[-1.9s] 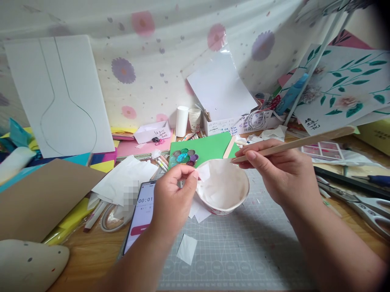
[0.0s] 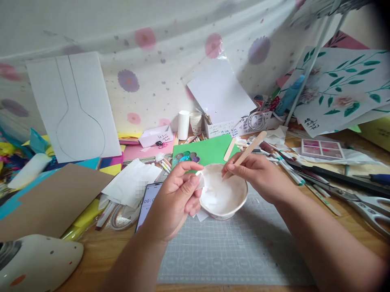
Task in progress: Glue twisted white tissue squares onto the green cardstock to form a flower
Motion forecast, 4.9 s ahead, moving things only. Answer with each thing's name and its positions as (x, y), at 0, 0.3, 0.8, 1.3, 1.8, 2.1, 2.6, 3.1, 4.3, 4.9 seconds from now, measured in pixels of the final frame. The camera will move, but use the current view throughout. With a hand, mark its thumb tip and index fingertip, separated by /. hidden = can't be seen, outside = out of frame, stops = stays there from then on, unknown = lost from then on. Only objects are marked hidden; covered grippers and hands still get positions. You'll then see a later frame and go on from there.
long wooden stick: (245, 154) (254, 155) (272, 175) (271, 180) (272, 181) (272, 182) (271, 185) (270, 186) (270, 190) (270, 184)
white tissue square: (199, 182) (194, 187) (195, 191) (195, 194) (196, 194) (196, 195) (197, 196) (197, 197) (197, 193) (198, 188)
left hand: (206, 177)/(204, 172) (203, 187)/(201, 180) (205, 190)/(197, 192) (205, 194)/(201, 198) (208, 194)/(203, 198) (207, 195)/(202, 199) (208, 195)/(203, 199) (209, 197)/(200, 201) (193, 195)/(194, 204) (197, 190)/(199, 202)
right hand: (223, 165)/(225, 174) (228, 169)/(227, 177) (229, 190)/(227, 185) (229, 194)/(225, 190) (227, 196)/(223, 192) (228, 196)/(224, 195) (230, 199)/(225, 199) (227, 198)/(224, 197) (222, 199)/(218, 201) (223, 195)/(219, 196)

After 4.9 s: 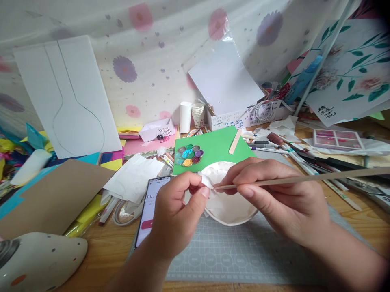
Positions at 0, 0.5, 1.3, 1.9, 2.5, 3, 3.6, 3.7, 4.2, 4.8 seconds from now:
long wooden stick: (303, 178) (285, 144) (296, 161) (292, 167) (292, 167) (289, 154) (282, 159) (282, 156) (315, 135) (292, 164)
white tissue square: (207, 182) (210, 183) (216, 188) (215, 191) (213, 189) (215, 183) (214, 188) (214, 187) (210, 185) (217, 190)
left hand: (205, 185)/(207, 198) (201, 184)/(203, 195) (213, 188)/(216, 195) (208, 185)/(209, 200) (207, 187)/(209, 198) (207, 185)/(210, 194) (209, 186)/(211, 194) (207, 187)/(209, 195) (201, 183)/(203, 190) (215, 191)/(214, 199)
right hand: (237, 191)/(234, 193) (251, 156)/(251, 158) (239, 179)/(237, 183) (234, 186)/(233, 187) (234, 186)/(232, 190) (244, 172)/(240, 172) (239, 173)/(235, 176) (242, 173)/(238, 173) (269, 148)/(270, 149) (239, 183)/(237, 186)

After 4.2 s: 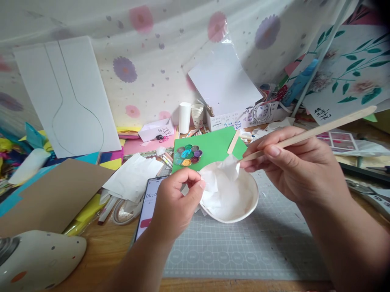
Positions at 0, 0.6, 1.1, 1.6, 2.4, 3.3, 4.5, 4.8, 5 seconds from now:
long wooden stick: (307, 135) (285, 162) (287, 160) (295, 159) (293, 161) (294, 169) (314, 137) (285, 140) (280, 144)
white tissue square: (209, 183) (215, 188) (215, 184) (214, 182) (215, 184) (213, 187) (210, 182) (213, 189) (211, 196)
left hand: (200, 181)/(202, 188) (213, 189)/(213, 197) (210, 184)/(211, 191) (206, 184)/(208, 192) (208, 185)/(210, 192) (211, 185)/(214, 199) (200, 182)/(205, 193) (206, 186)/(210, 192) (192, 173)/(197, 170)
right hand: (264, 147)/(266, 148) (236, 181)/(235, 183) (240, 177)/(237, 177) (242, 176)/(241, 179) (237, 179)/(236, 181) (232, 185)/(229, 187) (256, 152)/(253, 153) (246, 163)/(243, 166) (243, 164)/(239, 166)

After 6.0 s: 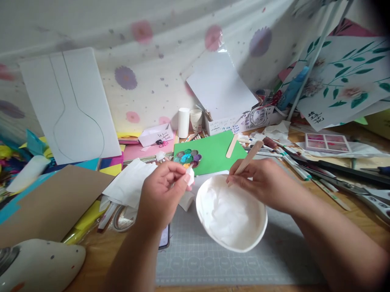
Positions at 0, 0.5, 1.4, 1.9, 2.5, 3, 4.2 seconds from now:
long wooden stick: (246, 161) (282, 161) (281, 174) (294, 171) (299, 175) (289, 175) (288, 179)
white tissue square: (190, 178) (207, 186) (208, 185) (211, 191) stops
left hand: (187, 173)/(186, 176) (198, 180)/(206, 175) (206, 185)/(209, 188) (209, 190)/(213, 191) (208, 190)/(214, 189) (204, 189)/(213, 193) (204, 189)/(212, 191)
right hand: (229, 177)/(230, 183) (236, 178)/(235, 180) (232, 191)/(229, 192) (242, 189)/(240, 188) (242, 192)/(239, 190) (233, 188)/(231, 192) (232, 190)/(230, 194)

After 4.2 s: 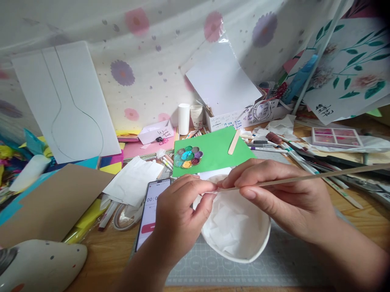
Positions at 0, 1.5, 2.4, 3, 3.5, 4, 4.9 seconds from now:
long wooden stick: (303, 178) (333, 134) (300, 166) (297, 166) (296, 166) (305, 179) (306, 173)
white tissue square: (213, 192) (204, 179) (215, 190) (215, 191) (216, 192) (213, 193) (215, 190)
left hand: (206, 189)/(215, 191) (198, 183)/(199, 194) (211, 191)/(217, 208) (213, 191)/(219, 208) (214, 189)/(217, 209) (210, 189)/(211, 208) (219, 201)/(213, 203)
right hand: (237, 191)/(235, 196) (280, 155)/(278, 153) (240, 187)/(240, 187) (249, 188)/(244, 189) (248, 188)/(241, 190) (237, 199)/(237, 202) (240, 188)/(238, 192)

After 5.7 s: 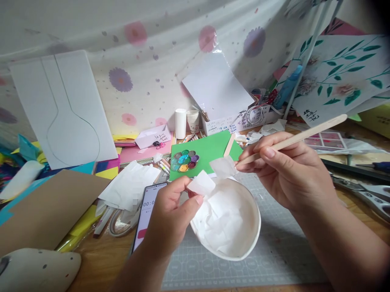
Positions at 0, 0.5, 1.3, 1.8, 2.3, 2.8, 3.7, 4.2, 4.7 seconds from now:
long wooden stick: (291, 141) (290, 161) (307, 137) (262, 154) (264, 186) (268, 168) (284, 177) (295, 171) (295, 174)
white tissue square: (201, 185) (210, 189) (202, 197) hidden hidden hidden hidden hidden hidden
white tissue square: hidden hidden hidden (183, 205) (185, 209) (190, 182) (202, 195) (202, 191) (203, 200)
left hand: (200, 195)/(197, 202) (214, 197)/(209, 208) (197, 197)/(193, 211) (183, 181)/(187, 187) (181, 206)/(185, 211) (188, 177)/(189, 178) (197, 184)/(205, 189) (204, 194)/(205, 194) (205, 199)/(208, 199)
right hand: (261, 149)/(264, 149) (239, 184)/(236, 185) (266, 153)/(266, 154) (235, 175)/(234, 177) (225, 196)/(218, 199) (231, 188)/(228, 197) (238, 199)/(229, 195) (249, 188)/(244, 183) (244, 194)/(238, 188)

